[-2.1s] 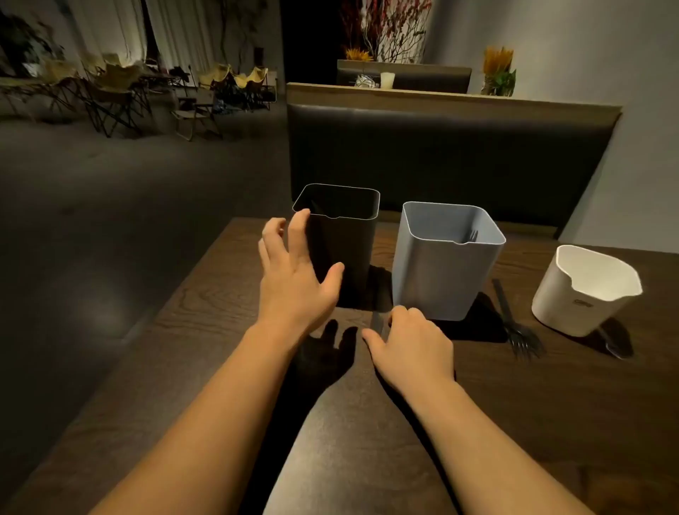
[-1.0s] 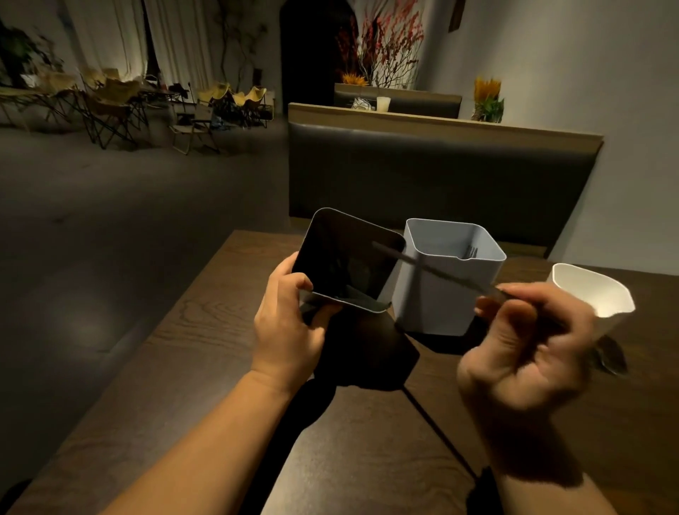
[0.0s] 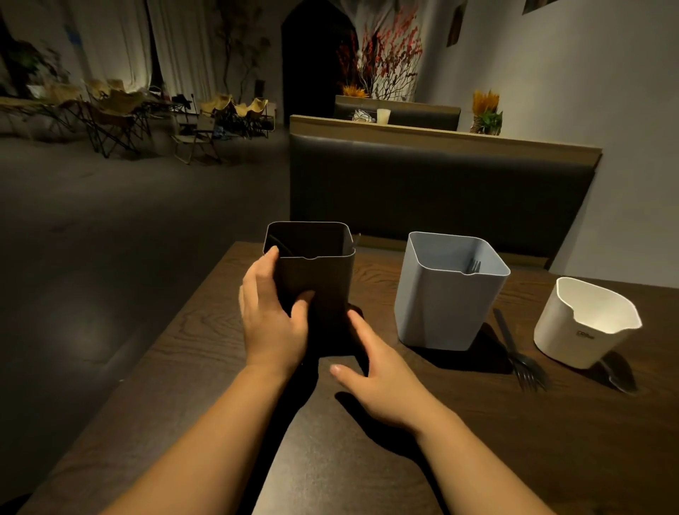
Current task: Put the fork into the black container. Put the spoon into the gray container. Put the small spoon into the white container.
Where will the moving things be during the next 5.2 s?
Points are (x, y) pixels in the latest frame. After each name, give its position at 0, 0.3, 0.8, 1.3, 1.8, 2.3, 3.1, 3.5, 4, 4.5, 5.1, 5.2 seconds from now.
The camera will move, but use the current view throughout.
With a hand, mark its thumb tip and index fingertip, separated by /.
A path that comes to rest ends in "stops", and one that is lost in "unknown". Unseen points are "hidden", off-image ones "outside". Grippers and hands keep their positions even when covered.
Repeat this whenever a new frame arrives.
black container: (313, 278) (308, 274) (298, 276) stops
gray container: (449, 292) (449, 292) (449, 292) (452, 305) (451, 298) (452, 298) (447, 300) (430, 298) stops
small white container: (585, 324) (585, 324) (585, 324) (585, 324) (585, 324) (585, 324) (585, 324) (585, 324) (595, 326) (589, 341) (559, 320) (564, 324)
dark plastic utensil: (347, 249) (338, 226) stops
black plastic fork: (515, 353) (515, 353) (515, 353) (511, 347) (611, 277) (508, 332) hidden hidden hidden hidden hidden hidden
small clear plastic spoon: (613, 378) (613, 378) (613, 378) (613, 378) (613, 378) (613, 378) (613, 378) (613, 378) (615, 369) (668, 333) (657, 330) (655, 330)
left hand: (306, 296)/(273, 245) (311, 300)/(265, 237) (445, 290)/(434, 242) (424, 339)/(418, 327) (419, 333)/(414, 331) (419, 337)/(415, 336) (429, 328)/(406, 287) (408, 324)/(386, 297) (575, 324)/(570, 280) (560, 361)/(560, 346) (531, 350)/(531, 340) (535, 355)/(534, 341)
right hand: (329, 363)/(345, 302) (330, 366)/(335, 313) (548, 335)/(539, 339) (525, 361)/(529, 346) (668, 302)/(673, 286) (543, 324)/(553, 305) (467, 332)/(494, 286) (479, 340)/(493, 297) (616, 371)/(639, 372) outside outside outside

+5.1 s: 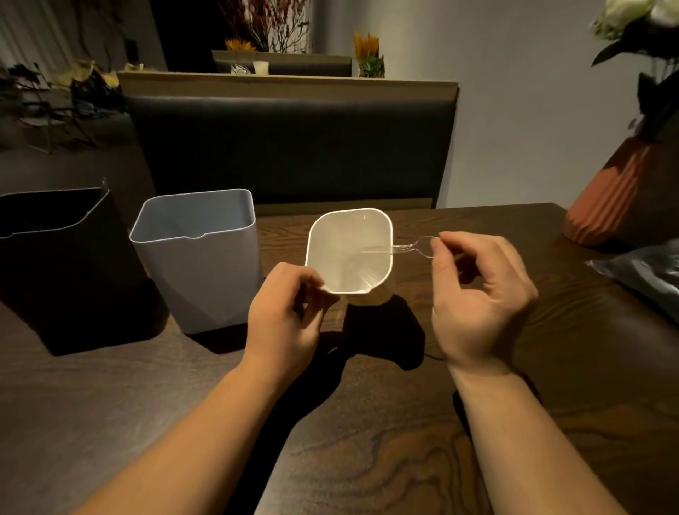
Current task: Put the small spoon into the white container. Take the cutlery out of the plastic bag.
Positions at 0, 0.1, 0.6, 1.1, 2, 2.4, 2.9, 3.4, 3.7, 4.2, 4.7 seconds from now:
small white container: (351, 257) (357, 260) (359, 279) (344, 274) (324, 260) stops
clear plastic bag of cutlery: (647, 276) (647, 276) (647, 276) (647, 276) (647, 276) outside (674, 277) (499, 344) (459, 324) (186, 417) (176, 391)
light blue bag clip: hidden hidden hidden hidden outside outside outside (528, 347) (441, 371) (115, 454) (129, 399)
left hand: (327, 295)/(317, 284) (331, 299)/(322, 285) (343, 308)/(340, 289) (324, 296)/(321, 278) (493, 291)/(494, 256) (603, 296)/(600, 285) (564, 298)/(544, 285) (444, 319)/(409, 275) (455, 370)/(429, 315) (163, 398)/(169, 390) (157, 369)/(162, 358)
right hand: (441, 240)/(442, 237) (442, 239)/(444, 232) (366, 262)/(356, 251) (376, 282)/(371, 262) (486, 243)/(488, 220) (678, 313)/outside (604, 306)/(605, 289) (575, 355)/(568, 358) (451, 340)/(461, 329) (295, 343)/(298, 352) (260, 361)/(278, 345)

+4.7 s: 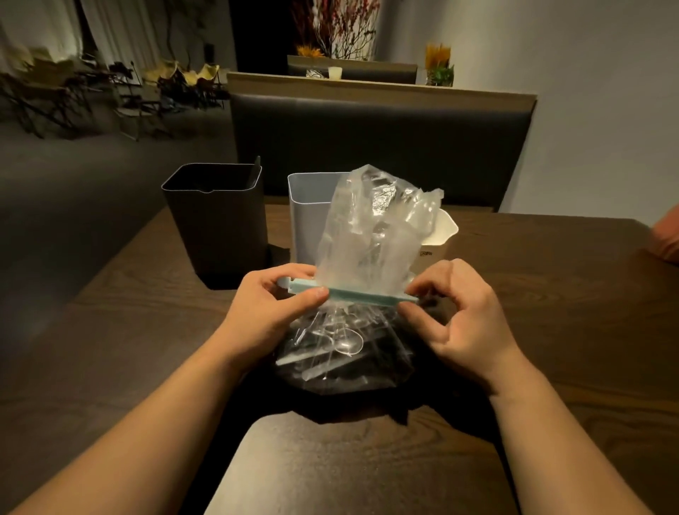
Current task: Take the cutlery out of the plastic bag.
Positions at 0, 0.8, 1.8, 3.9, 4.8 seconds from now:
clear plastic bag of cutlery: (350, 308) (355, 297) (419, 281) (244, 322) (216, 331)
light blue bag clip: (352, 294) (356, 278) outside (535, 312) (535, 312)
left hand: (328, 294)/(328, 288) (322, 273)/(293, 275) outside/(672, 84) (287, 311)/(259, 281) (335, 238)/(322, 246)
right hand: (402, 300)/(408, 294) (401, 286)/(414, 284) outside (397, 234)/(393, 234) (330, 293)/(310, 290)

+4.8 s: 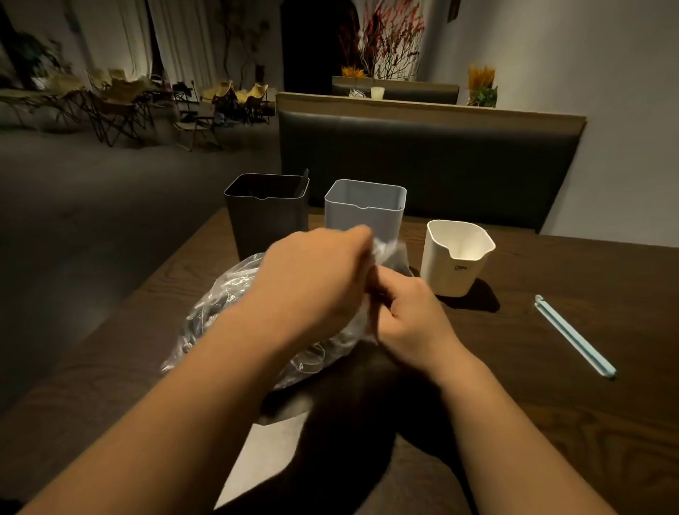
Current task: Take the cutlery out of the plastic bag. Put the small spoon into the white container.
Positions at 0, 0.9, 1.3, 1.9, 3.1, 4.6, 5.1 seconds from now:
clear plastic bag of cutlery: (271, 319) (305, 309) (292, 307) (307, 301) (302, 293) stops
bundle of plastic cutlery: hidden (339, 298) (345, 304) (356, 312) (432, 258) (459, 259) (399, 262)
black plastic knife: hidden hidden hidden hidden hidden (358, 155) (246, 125)
left hand: (378, 246)/(366, 252) (333, 332)/(323, 256) (319, 313)/(327, 248) (337, 311)/(350, 284) (403, 326)/(410, 321) (356, 152)/(370, 144) (251, 126)/(249, 122)
right hand: (368, 297)/(350, 293) (353, 303)/(345, 273) (313, 335)/(314, 310) (357, 316)/(339, 297) (394, 281)/(392, 271) (418, 269)/(417, 255) (360, 284)/(348, 279)

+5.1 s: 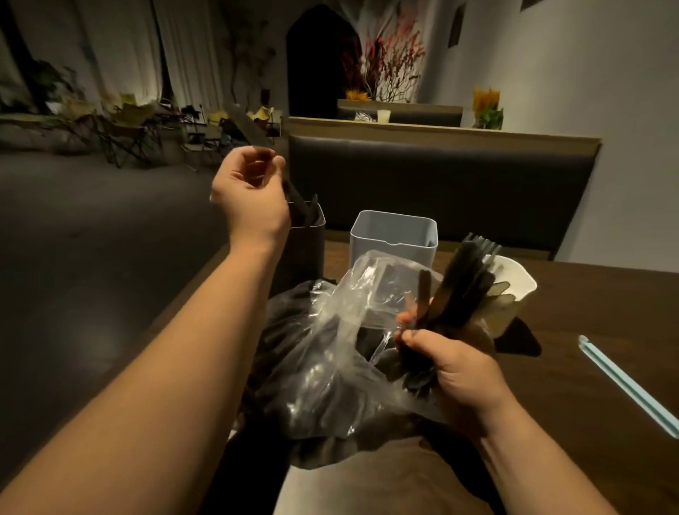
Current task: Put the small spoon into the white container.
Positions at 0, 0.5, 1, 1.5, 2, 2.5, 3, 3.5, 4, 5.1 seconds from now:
black container: (299, 246) (299, 246) (332, 242) (323, 250) (308, 244) stops
bundle of plastic cutlery: (446, 313) (446, 317) (484, 314) (537, 312) (553, 313) (504, 305) (430, 312) (387, 316) (373, 313) (373, 322)
black plastic knife: (271, 159) (309, 208) hidden hidden hidden hidden hidden hidden hidden hidden
left hand: (275, 161)/(274, 157) (325, 210)/(308, 220) (337, 225)/(334, 223) (331, 215)/(326, 207) (528, 357)/(502, 287) (478, 374)/(484, 314) (467, 330)/(464, 322) (418, 308)/(433, 315) (390, 298)/(428, 302) (396, 301)/(409, 308)
right hand: (398, 335)/(387, 332) (404, 338)/(397, 323) (440, 329)/(435, 322) (493, 336)/(486, 321) (511, 315)/(494, 300) (451, 320)/(449, 313) (452, 309)/(434, 305) (403, 337)/(403, 304) (407, 317)/(388, 291) (442, 302)/(433, 293)

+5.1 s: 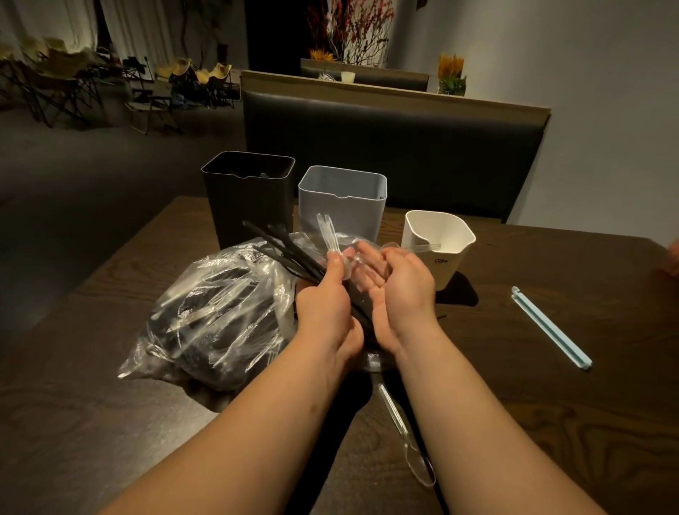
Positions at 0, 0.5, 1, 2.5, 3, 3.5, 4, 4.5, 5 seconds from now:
bundle of plastic cutlery: (318, 276) (322, 276) (329, 276) (327, 272) (341, 273) (345, 276) (335, 275) stops
small clear plastic spoon: (408, 250) (442, 233) (458, 204) hidden hidden hidden hidden hidden hidden
clear plastic spoon: (406, 435) (406, 435) (406, 435) (396, 408) (465, 211) (457, 224) hidden hidden hidden
bunch of small clear spoons: (332, 242) (335, 245) (340, 245) (352, 245) (367, 247) (374, 249) (365, 239) (352, 233) (418, 182)
left hand: (340, 254)/(354, 262) (343, 253)/(363, 258) (347, 252)/(367, 254) (354, 257)/(375, 262) (364, 262)/(386, 266) (375, 263)/(380, 253) (367, 258)/(376, 255) (364, 254)/(372, 252) (373, 261)/(370, 251)
right hand: (384, 253)/(375, 245) (412, 239)/(405, 236) (473, 211)/(476, 204) (398, 405)/(408, 403) (469, 203)/(449, 195) (463, 215)/(444, 210) (357, 252)/(371, 262) (348, 239)/(347, 242) (408, 187)/(395, 189)

